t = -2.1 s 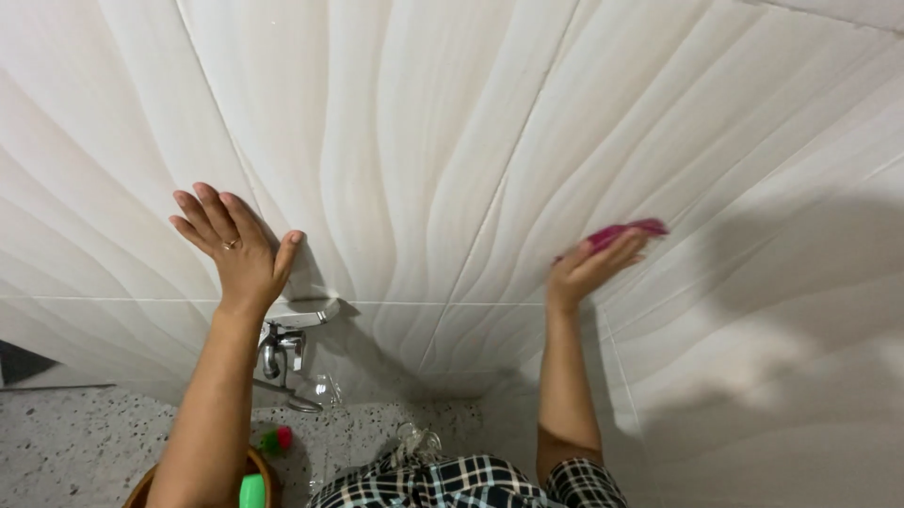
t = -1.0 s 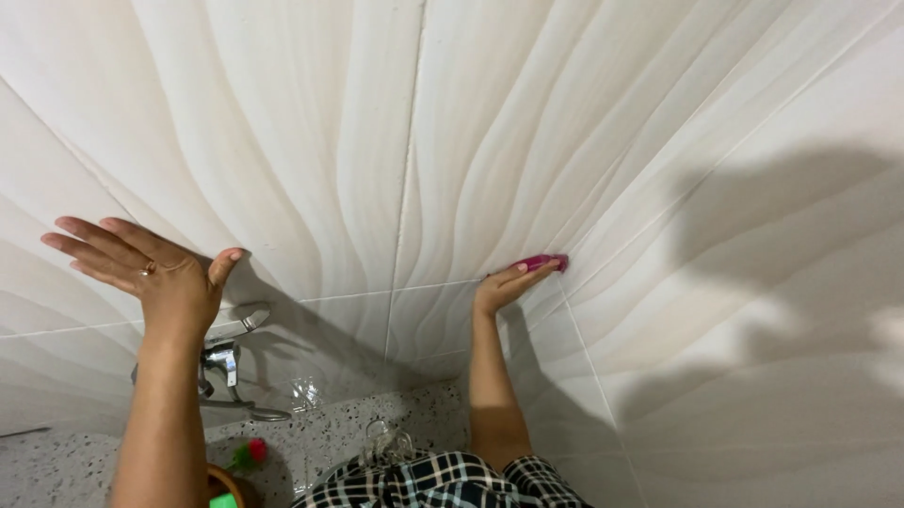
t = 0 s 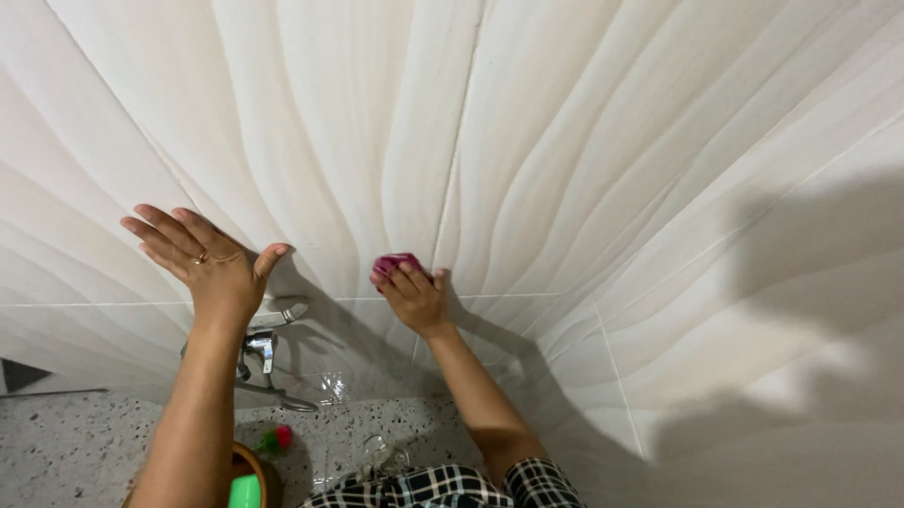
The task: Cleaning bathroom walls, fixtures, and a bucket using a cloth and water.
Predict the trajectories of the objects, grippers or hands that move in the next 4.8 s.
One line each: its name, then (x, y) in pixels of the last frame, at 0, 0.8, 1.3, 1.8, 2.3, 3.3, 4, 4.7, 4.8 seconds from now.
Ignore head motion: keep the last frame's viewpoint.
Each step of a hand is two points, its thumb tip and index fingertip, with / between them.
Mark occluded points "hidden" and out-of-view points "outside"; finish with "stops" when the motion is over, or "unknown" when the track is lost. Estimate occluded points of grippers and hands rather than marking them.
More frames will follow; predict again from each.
magenta cleaning cloth: (398, 268) (595, 271) (566, 214) (555, 171) (449, 124) outside (209, 58) outside outside
left hand: (290, 252)/(178, 219) (281, 254)/(178, 215) (283, 250)/(176, 216) (287, 255)/(181, 222) (288, 253)/(190, 216) (280, 250)/(178, 219) (259, 252)/(148, 224) outside (22, 10)/outside
right hand: (384, 279)/(378, 268) (559, 275)/(595, 268) (522, 240)/(560, 215) (518, 208)/(546, 171) (452, 157)/(472, 106) (425, 40)/outside (179, 138)/(192, 31) (435, 246)/(456, 209) (436, 251)/(462, 214)

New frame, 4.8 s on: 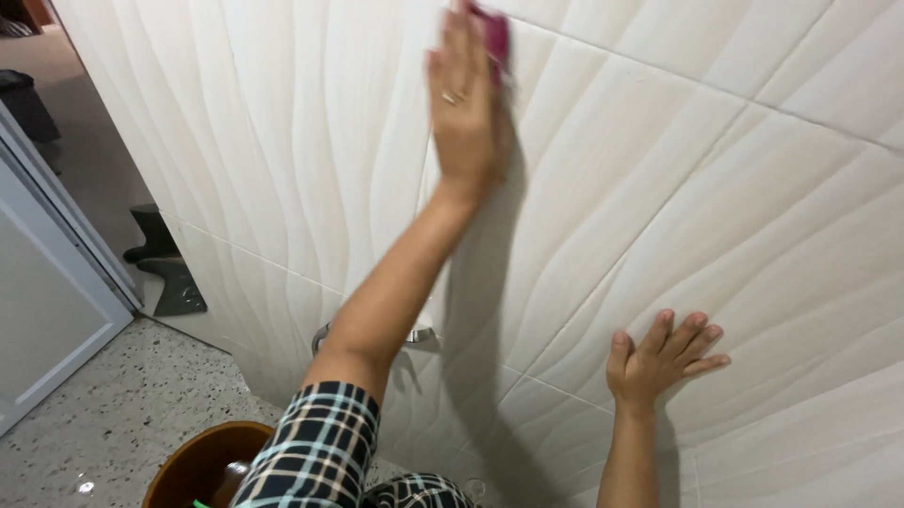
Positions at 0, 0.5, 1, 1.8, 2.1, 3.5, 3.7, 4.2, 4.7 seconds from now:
magenta cleaning cloth: (490, 40) (460, 130) (549, 317) (550, 323) (547, 336) (452, 276) (547, 290) (498, 243) (530, 295)
left hand: (499, 89)/(487, 36) (497, 171)/(489, 127) (538, 317)/(569, 322) (551, 335)/(575, 327) (549, 346)/(570, 338) (463, 292)/(465, 271) (540, 302)/(552, 282) (502, 262)/(511, 241) (526, 306)/(547, 297)
right hand: (627, 334)/(674, 314) (631, 339)/(692, 323) (624, 345)/(692, 324) (626, 367)/(691, 356) (604, 378)/(654, 363) (581, 356)/(633, 350) (583, 357)/(633, 348) (576, 355)/(624, 346) (572, 354)/(621, 347)

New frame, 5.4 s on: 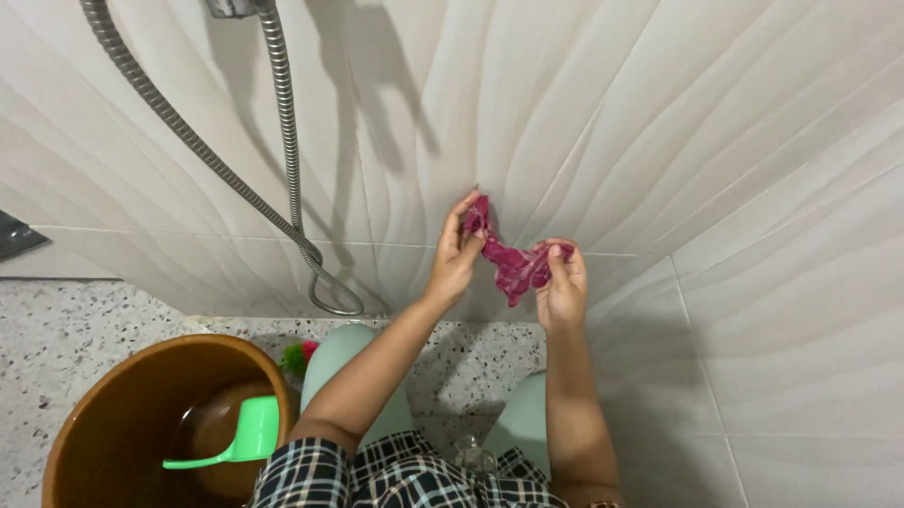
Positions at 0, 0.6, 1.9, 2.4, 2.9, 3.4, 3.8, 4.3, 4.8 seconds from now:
magenta cleaning cloth: (514, 261) (510, 293) (518, 271) outside outside outside outside outside (787, 69)
left hand: (485, 232)/(476, 196) (494, 304)/(497, 254) (475, 302)/(483, 271) (409, 202)/(410, 185) (405, 181)/(394, 145) (406, 170)/(397, 133) (405, 176)/(396, 138) stops
right hand: (554, 248)/(549, 242) (525, 260)/(515, 263) (526, 244)/(515, 240) outside outside outside outside/(891, 14) (822, 58)/(899, 30) (734, 69)/(785, 59)

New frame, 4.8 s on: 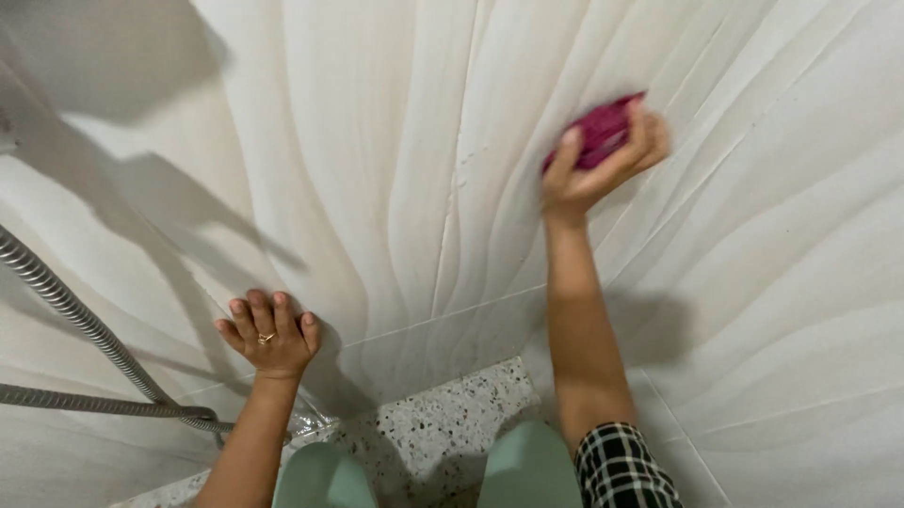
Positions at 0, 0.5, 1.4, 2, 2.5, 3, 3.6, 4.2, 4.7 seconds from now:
magenta cleaning cloth: (599, 133) (698, 54) (440, 233) (440, 295) (440, 308) (409, 243) (286, 279) (240, 366) (278, 366)
left hand: (306, 313)/(278, 292) (308, 311)/(279, 288) (304, 307)/(276, 282) (306, 307)/(277, 284) (305, 308)/(276, 285) (298, 317)/(269, 295) (294, 350)/(272, 328) (247, 373)/(226, 354) (255, 373)/(231, 354)
right hand: (555, 144)/(596, 123) (640, 50)/(718, 24) (431, 246)/(452, 213) (426, 304)/(448, 270) (423, 313)/(454, 286) (390, 255)/(415, 223) (276, 304)/(255, 303) (260, 371)/(202, 382) (272, 364)/(243, 357)

